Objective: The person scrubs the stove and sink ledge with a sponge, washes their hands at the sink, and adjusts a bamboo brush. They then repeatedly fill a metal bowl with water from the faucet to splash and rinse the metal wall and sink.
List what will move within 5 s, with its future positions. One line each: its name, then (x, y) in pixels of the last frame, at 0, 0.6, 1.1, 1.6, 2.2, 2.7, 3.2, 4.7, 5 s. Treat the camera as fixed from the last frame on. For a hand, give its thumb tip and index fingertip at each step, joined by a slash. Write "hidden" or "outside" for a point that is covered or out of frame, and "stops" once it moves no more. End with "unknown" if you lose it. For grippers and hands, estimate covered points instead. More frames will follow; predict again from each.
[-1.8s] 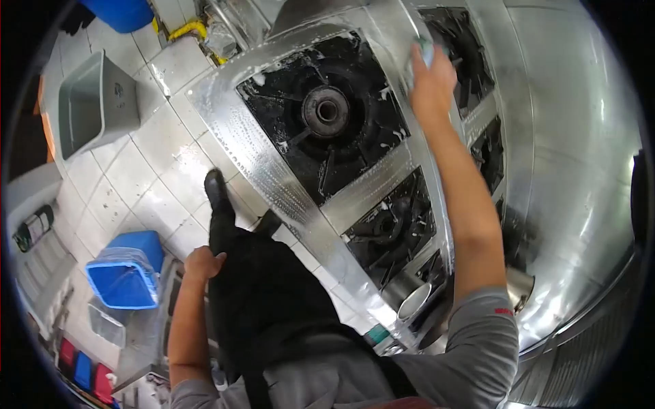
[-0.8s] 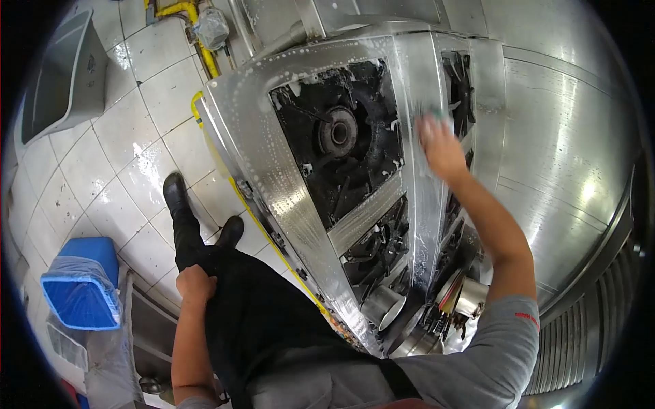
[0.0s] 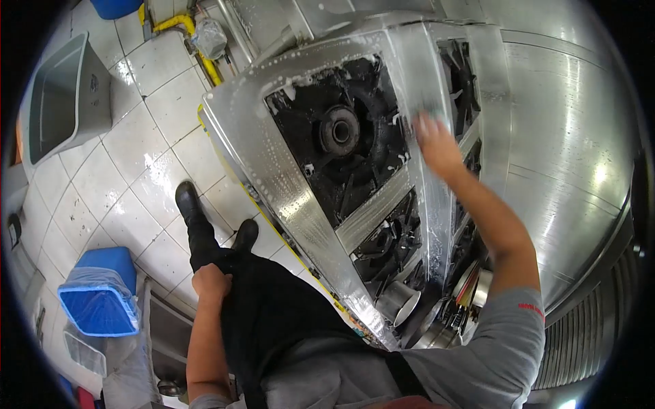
green scouring pad: hidden (446, 168) (441, 165) (435, 163) hidden hidden (431, 77) outside outside
blue-grey sponge with dark side: (430, 123) (453, 175) (435, 204) (437, 167) (395, 37) (378, 49) (410, 65) (370, 366) (365, 370)
left hand: (230, 278)/(215, 277) (224, 268)/(206, 265) (104, 253)/(102, 263) unknown
right hand: (422, 136)/(417, 120) (442, 184)/(436, 168) (444, 198)/(440, 192) (452, 158)/(448, 150) (408, 21)/(414, 31) (390, 34)/(384, 37) (440, 66)/(404, 51) (381, 364)/(378, 355) (371, 385)/(366, 374)

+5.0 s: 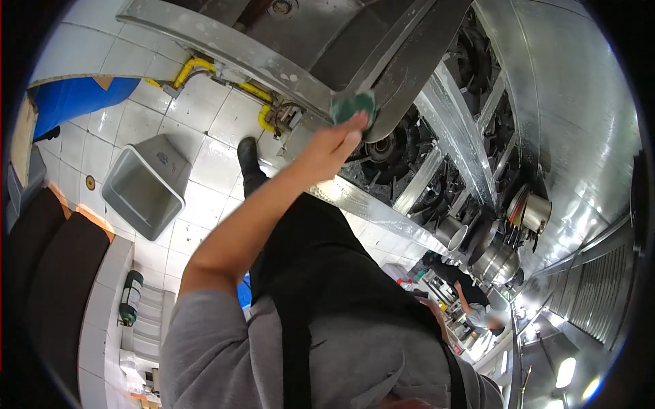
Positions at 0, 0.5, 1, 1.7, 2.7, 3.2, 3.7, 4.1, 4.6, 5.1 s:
green scouring pad: (353, 109) (364, 98) (364, 98) (355, 116) (370, 120) (375, 141) (437, 276) (465, 268) (453, 263) hidden
blue-grey sponge with dark side: (413, 290) (409, 294) (409, 292) hidden (397, 290) (388, 284) (446, 269) (470, 267) (462, 254) (361, 245)
small metal saucepan: (451, 234) (451, 234) (451, 234) (451, 234) (451, 234) (451, 234) (451, 234) (454, 231) (449, 236) (341, 200)
left hand: (360, 130)/(368, 117) (368, 118)/(374, 107) (372, 127)/(377, 114) (360, 142)/(366, 123) (375, 140)/(381, 125) (363, 150)/(360, 147) (463, 258)/(457, 260) (464, 247)/(457, 241) (460, 246)/(457, 247) (328, 281)/(314, 275)
right hand: (417, 299)/(416, 292) (411, 298)/(411, 286) (410, 291)/(409, 282) (409, 287)/(406, 283) (397, 290)/(396, 286) (396, 283)/(393, 274) (453, 272)/(448, 259) (472, 266)/(474, 261) (471, 273)/(477, 272) (387, 258)/(396, 256)

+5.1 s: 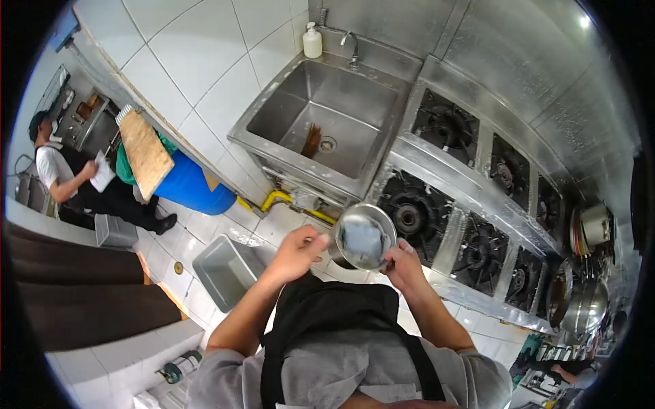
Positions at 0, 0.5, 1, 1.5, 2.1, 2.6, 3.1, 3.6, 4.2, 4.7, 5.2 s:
blue-grey sponge with dark side: (362, 238) (343, 142) (342, 133) (354, 124) (350, 127) (361, 130) (362, 132) (360, 118) (365, 132) (364, 129) (390, 78)
small metal saucepan: (363, 237) (345, 147) (343, 148) (360, 144) (350, 142) (357, 141) (359, 143) (359, 129) (364, 141) (364, 139) (392, 81)
chrome gooseneck faucet: (350, 40) (350, 40) (350, 40) (350, 40) (369, 36) (378, 35) (376, 33) (373, 41) (372, 38) (372, 38) (365, 39)
left hand: (331, 243)/(326, 248) (273, 126)/(274, 133) (335, 69)/(335, 74) (337, 41)/(341, 48) (373, 40)/(374, 45) (391, 39)/(398, 44) (396, 40)/(408, 47) (371, 39)/(379, 41) (380, 51)/(388, 52) (402, 96)/(403, 98) (369, 30)/(372, 41)
right hand: (389, 252)/(396, 249) (353, 154)/(361, 157) (351, 146)/(356, 146) (356, 135)/(359, 135) (351, 138)/(357, 139) (361, 143)/(366, 145) (364, 146)/(368, 145) (363, 128)/(367, 130) (364, 144)/(370, 145) (365, 141)/(370, 142) (391, 82)/(393, 85)

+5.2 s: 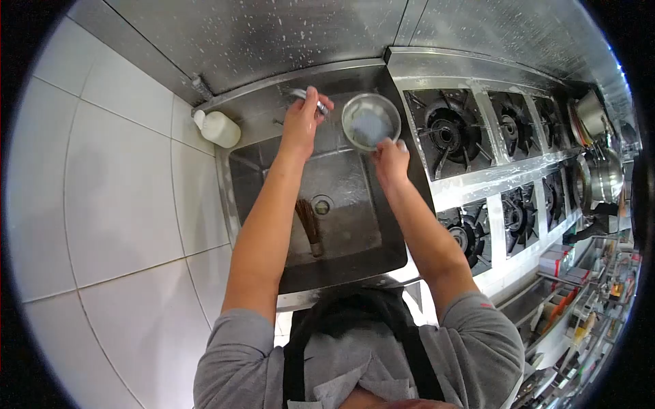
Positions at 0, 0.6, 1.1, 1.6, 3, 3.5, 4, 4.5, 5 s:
blue-grey sponge with dark side: (369, 126) (363, 103) (363, 103) (363, 103) hidden hidden hidden hidden hidden
small metal saucepan: (370, 123) (364, 100) (364, 100) (364, 100) (364, 100) (364, 100) hidden hidden hidden
chrome gooseneck faucet: (305, 97) (301, 111) (301, 111) (301, 111) (301, 111) (301, 111) hidden hidden hidden
left hand: (309, 88)/(324, 101) (308, 133)/(314, 133) (281, 117)/(284, 117) (309, 113)/(310, 117) (349, 221)/(353, 228) (402, 340)/(403, 334) (466, 393)/(465, 390) (469, 329)/(470, 325) (483, 347)/(482, 345)
right hand: (383, 142)/(387, 144) (304, 134)/(304, 139) (304, 131)/(303, 136) (301, 122)/(298, 125) (342, 329)/(346, 302) (407, 343)/(403, 343) (466, 387)/(461, 384) (395, 401)/(387, 401) (416, 406)/(412, 406)

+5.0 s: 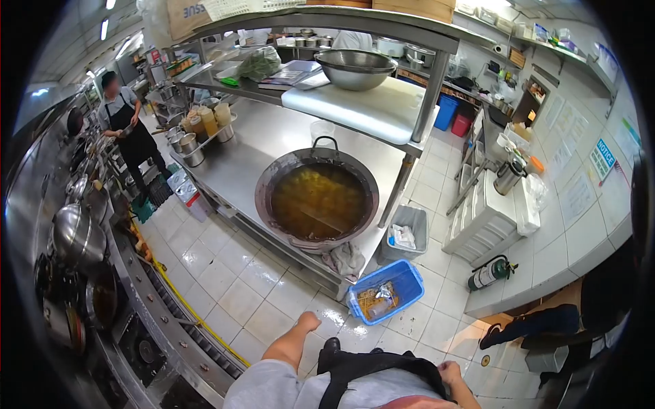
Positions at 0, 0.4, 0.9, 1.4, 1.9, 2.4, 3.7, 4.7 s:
left hand: (318, 322)/(316, 323) (348, 330)/(342, 331) (435, 325)/(429, 327) (443, 298)/(434, 299) (442, 265)/(435, 268) (446, 219)/(440, 224) (408, 131)/(407, 136) (352, 102)/(351, 104)
right hand: (435, 371)/(439, 366) (435, 391)/(437, 395) (460, 387)/(459, 390) (468, 376)/(462, 378) (514, 300)/(511, 303) (496, 233)/(495, 235) (443, 139)/(444, 140) (390, 111)/(392, 114)

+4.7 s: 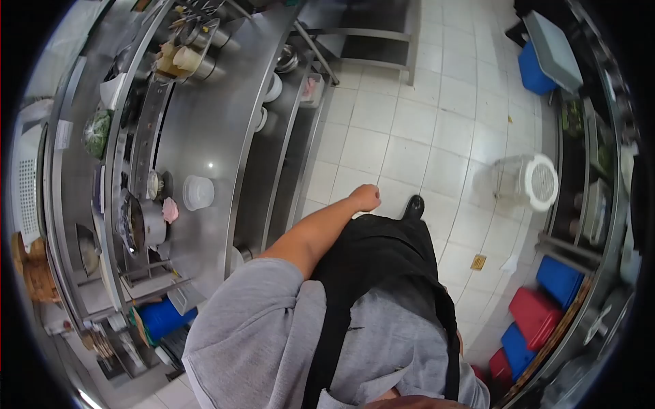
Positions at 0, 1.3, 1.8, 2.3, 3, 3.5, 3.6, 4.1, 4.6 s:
shiny steel bowl: (286, 58) hidden (298, 142) (321, 339) (221, 400) (196, 381) (188, 373) (168, 347) (156, 339)
left hand: (377, 201)/(377, 199) (289, 52)/(293, 51) (329, 165)/(330, 166) (354, 310)/(356, 305) (256, 383)/(255, 381) (219, 366)/(220, 364) (211, 359)/(212, 358) (190, 341)/(192, 339) (174, 332)/(176, 331)
right hand: (428, 283)/(427, 284) (459, 109)/(463, 114) (393, 88)/(395, 87) (338, 203)/(337, 197) (257, 388)/(269, 385) (215, 389)/(225, 390) (210, 382)/(220, 383) (177, 362)/(185, 367) (162, 351)/(169, 353)

